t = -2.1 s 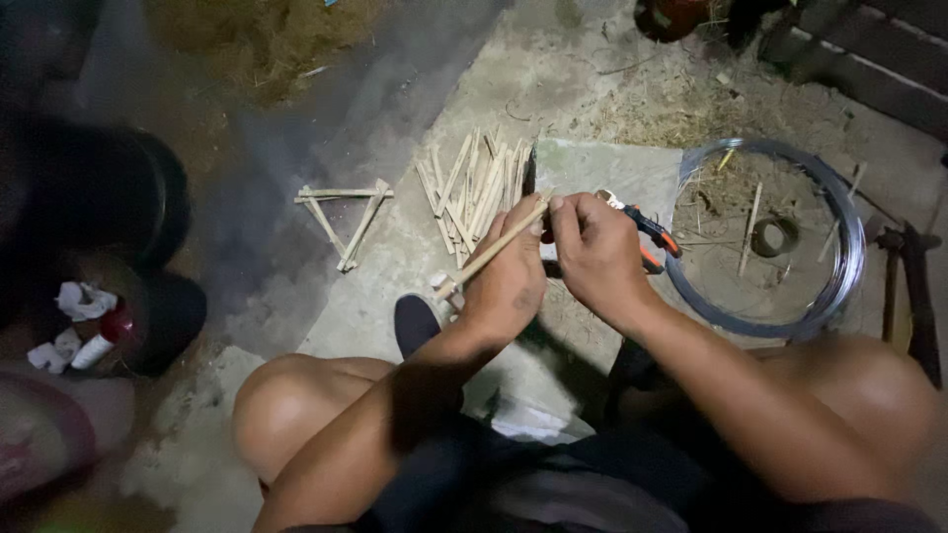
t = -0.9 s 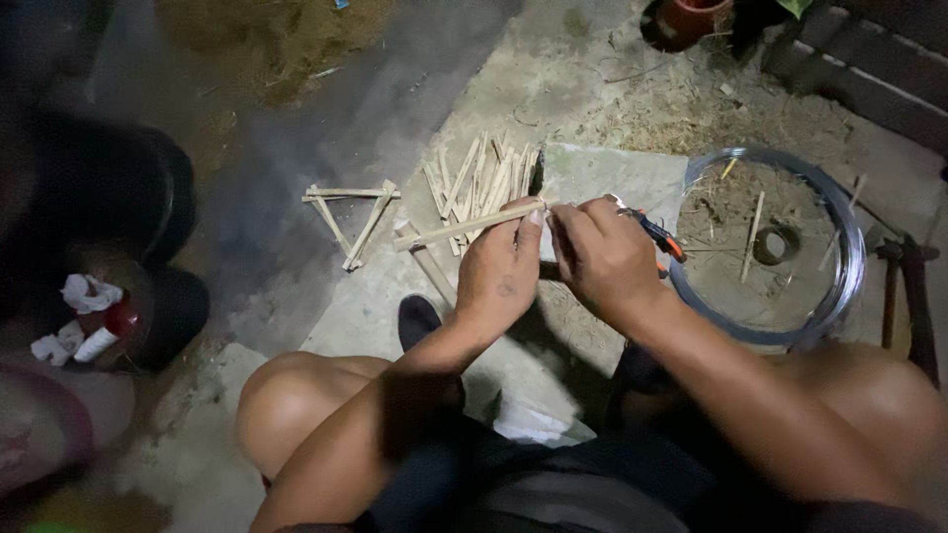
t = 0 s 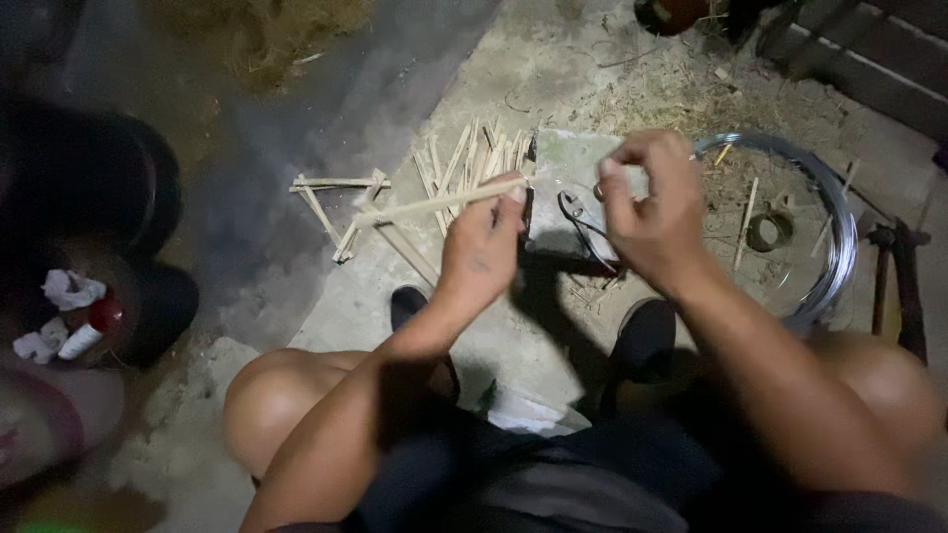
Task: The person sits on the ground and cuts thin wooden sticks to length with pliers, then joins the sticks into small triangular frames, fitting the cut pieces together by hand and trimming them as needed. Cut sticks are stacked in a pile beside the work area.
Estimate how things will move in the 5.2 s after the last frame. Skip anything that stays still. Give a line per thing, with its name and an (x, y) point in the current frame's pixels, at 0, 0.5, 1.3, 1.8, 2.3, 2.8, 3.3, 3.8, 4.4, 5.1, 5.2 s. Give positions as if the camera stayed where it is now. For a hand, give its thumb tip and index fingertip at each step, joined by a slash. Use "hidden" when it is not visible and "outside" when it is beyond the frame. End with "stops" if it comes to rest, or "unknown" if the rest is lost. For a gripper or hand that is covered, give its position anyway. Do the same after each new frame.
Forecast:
triangular wooden stick frame: (430, 225) (429, 226) (436, 227) (442, 231) (442, 230) (438, 230) (432, 230) (430, 228) (413, 208) (418, 193) (420, 195)
orange and black wire cutters: (628, 220) (622, 219) (556, 247) (557, 227) (556, 230) (552, 234) (625, 202) (637, 218) stops
grey slip-joint pliers: (585, 230) (585, 230) (585, 230) (585, 230) (585, 230) (585, 230) (585, 230) (585, 230) (590, 171) (530, 216) (525, 217)
left hand: (516, 194)/(519, 179) (504, 183)/(518, 233) (502, 176)/(506, 173) (515, 183)/(526, 201) (511, 186)/(522, 197) (508, 188)/(518, 217) (498, 184)/(520, 227) (507, 186)/(522, 231) (498, 171)/(504, 215) (502, 176)/(498, 219) (505, 181)/(502, 217)
right hand: (605, 161)/(619, 158) (622, 245)/(646, 208) (553, 290)/(545, 265) (564, 271)/(572, 188) (567, 274)/(561, 209) (562, 272)/(561, 246) (616, 216)/(650, 193) (601, 250)/(607, 229) (594, 225)/(588, 200) (613, 277)/(591, 190) (606, 281)/(580, 196)

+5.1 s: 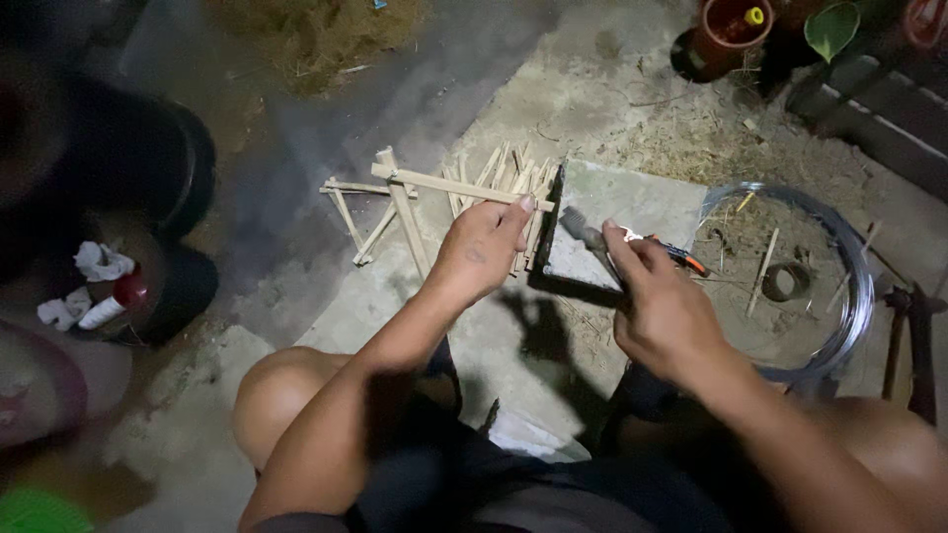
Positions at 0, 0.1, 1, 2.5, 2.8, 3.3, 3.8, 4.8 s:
triangular wooden stick frame: (444, 207) (446, 209) (471, 218) (443, 232) (426, 229) (429, 233) (435, 235) (436, 240)
grey slip-joint pliers: (595, 247) (592, 249) (553, 248) (616, 267) (589, 280) (582, 263) stops
left hand: (528, 200)/(519, 240) (530, 205)/(522, 239) (540, 209)/(535, 230) (532, 209)/(541, 184) (518, 203)/(529, 194) (512, 201)/(519, 197) stops
right hand: (626, 310)/(613, 223) (620, 313)/(603, 227) (611, 292)/(596, 225) (583, 300)/(554, 315) (568, 304)/(545, 310) (607, 288)/(591, 216) (610, 283)/(582, 221) (607, 286)/(584, 224)

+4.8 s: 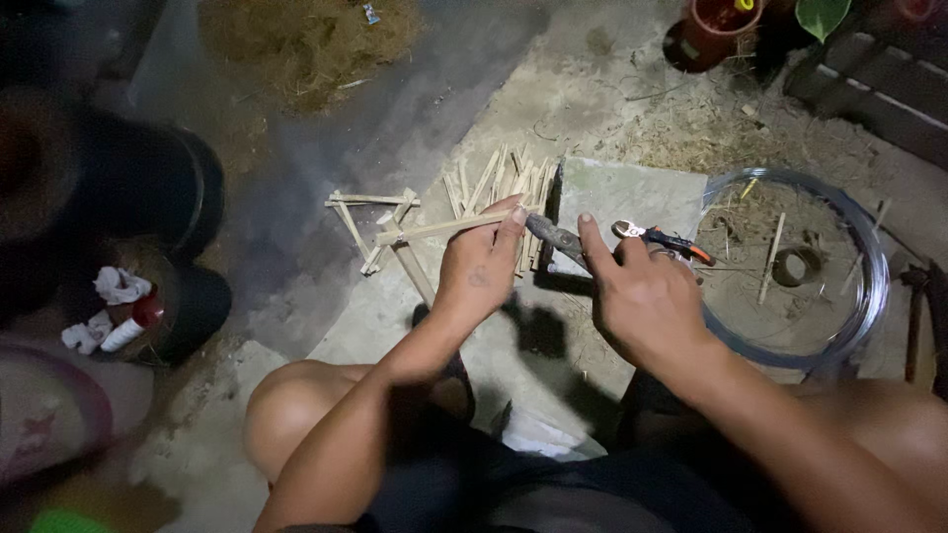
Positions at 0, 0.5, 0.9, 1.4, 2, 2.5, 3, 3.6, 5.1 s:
triangular wooden stick frame: (440, 244) (446, 243) (439, 242) (430, 245) (438, 249) (439, 249) (442, 250) (430, 239) (442, 200)
grey slip-joint pliers: (564, 246) (565, 260) (572, 274) (583, 257) (571, 243) (568, 248) (565, 254) (574, 272) (574, 205)
left hand: (517, 211)/(517, 200) (519, 218)/(526, 196) (525, 228)/(536, 204) (513, 209)/(521, 190) (521, 219)/(524, 203) (520, 223)/(523, 206) (514, 231)/(519, 215) (511, 220)/(519, 202) (521, 176)/(528, 181)
right hand: (612, 280)/(585, 219) (579, 292)/(585, 304) (586, 309)/(560, 319) (593, 297)/(583, 232) (606, 276)/(586, 217) (618, 277)/(583, 223) (607, 288)/(583, 239) (575, 296)/(563, 298) (614, 238)/(591, 180)

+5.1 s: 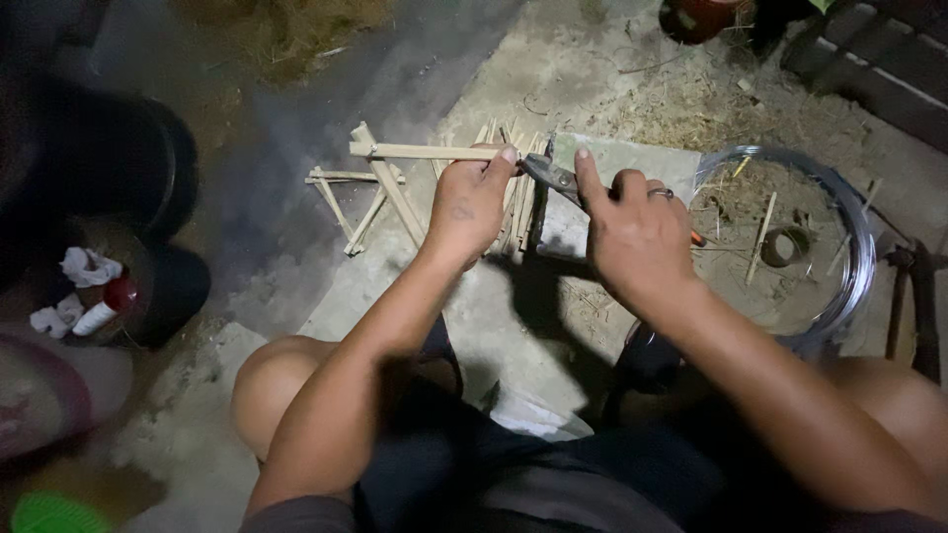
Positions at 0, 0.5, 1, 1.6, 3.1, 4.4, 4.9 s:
triangular wooden stick frame: (427, 178) (424, 176) (432, 178) (423, 167) (434, 180) (435, 212) (441, 219)
grey slip-joint pliers: (564, 184) (555, 206) (564, 217) (571, 171) (553, 191) (548, 226) (550, 201)
left hand: (510, 152)/(517, 157) (510, 161)/(512, 155) (524, 162)/(524, 149) (507, 141)/(510, 133) (511, 157)/(509, 145) (488, 149)/(521, 171) (489, 155)/(517, 177)
right hand: (604, 217)/(582, 157) (562, 235)/(569, 254) (572, 239)/(560, 263) (591, 210)/(589, 148) (584, 231)/(575, 177) (569, 232)/(538, 217) (561, 237)/(563, 184)

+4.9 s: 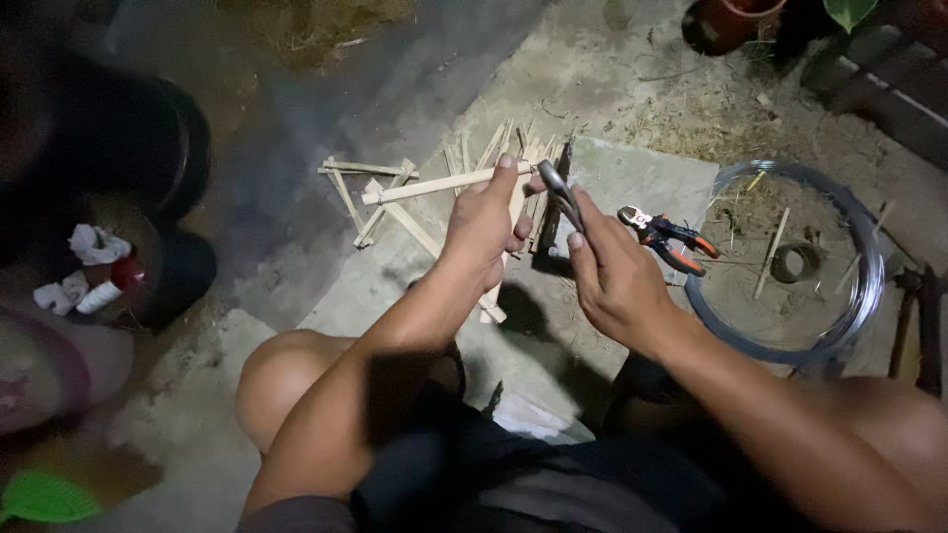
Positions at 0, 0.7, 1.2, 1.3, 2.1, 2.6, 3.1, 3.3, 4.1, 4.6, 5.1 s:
triangular wooden stick frame: (455, 216) (457, 217) (454, 213) (455, 212) (454, 205) (518, 216) (565, 224) (580, 184) (585, 161) (264, 61) (295, 257)
grey slip-joint pliers: (567, 204) (568, 190) (599, 183) (611, 188) (587, 192) (638, 168) (682, 155) (717, 156) (731, 162) (697, 136) (692, 218)
left hand: (507, 155)/(533, 178) (518, 167)/(543, 189) (518, 165)/(543, 181) (519, 165)/(544, 188) (530, 167)/(554, 200) (593, 290)/(579, 279) (577, 308)/(581, 278) (582, 272)/(583, 214) (553, 207)/(519, 156) (376, 56)/(373, 28) (337, 251)/(333, 243)
right hand: (575, 241)/(582, 188) (589, 230)/(591, 179) (604, 232)/(600, 184) (610, 225)/(604, 184) (601, 235)/(602, 205) (613, 204)/(618, 189) (648, 174)/(643, 177) (686, 162)/(666, 175) (688, 165)/(685, 180) (721, 142)/(670, 166) (704, 224)/(687, 243)

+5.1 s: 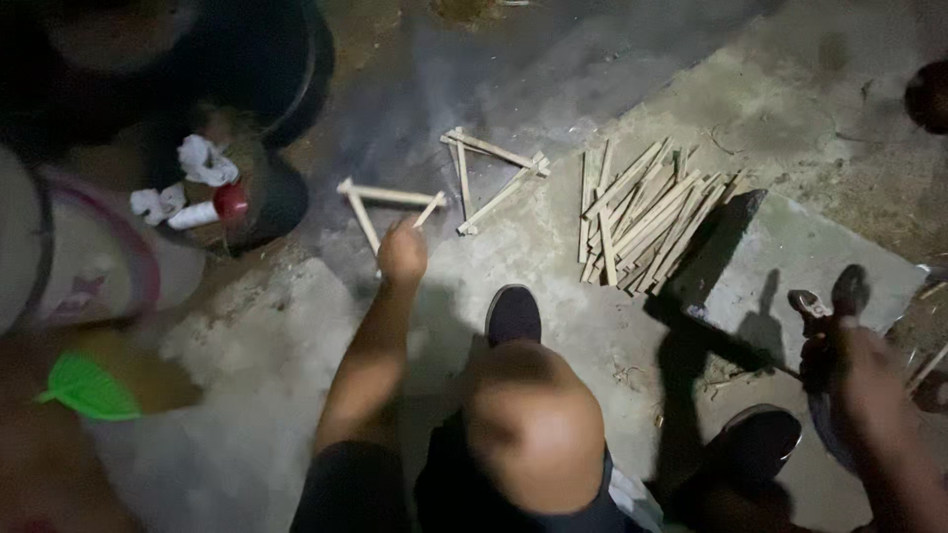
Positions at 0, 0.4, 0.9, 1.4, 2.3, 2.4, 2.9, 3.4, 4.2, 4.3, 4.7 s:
grey slip-joint pliers: (846, 314) (780, 325) (791, 313) (782, 309) (799, 305) stops
pair of wooden sticks: hidden hidden (589, 246) (580, 249) (561, 227) (544, 229) (528, 234) (544, 242) stops
single wooden stick: hidden hidden hidden hidden (623, 231) (623, 231) (623, 231) (631, 235) (584, 225) (575, 229) (571, 229)
left hand: (420, 219)/(417, 210) (452, 233)/(444, 226) (591, 226)/(581, 216) (593, 290)/(586, 290) (566, 257)/(565, 260) (561, 260)/(559, 260) (534, 258)/(538, 254) (550, 264)/(554, 265) (559, 267)/(567, 265) (563, 270)/(572, 269) (555, 266)/(569, 269)
right hand: (846, 319)/(809, 329) (779, 353)/(802, 352) (768, 346)/(807, 332) (758, 337)/(792, 329) (608, 326)/(606, 313) (592, 305)/(599, 299) (571, 296)/(585, 299) (600, 291)/(603, 290) (564, 286)/(563, 284) (557, 288)/(555, 286) (557, 282)/(555, 286)

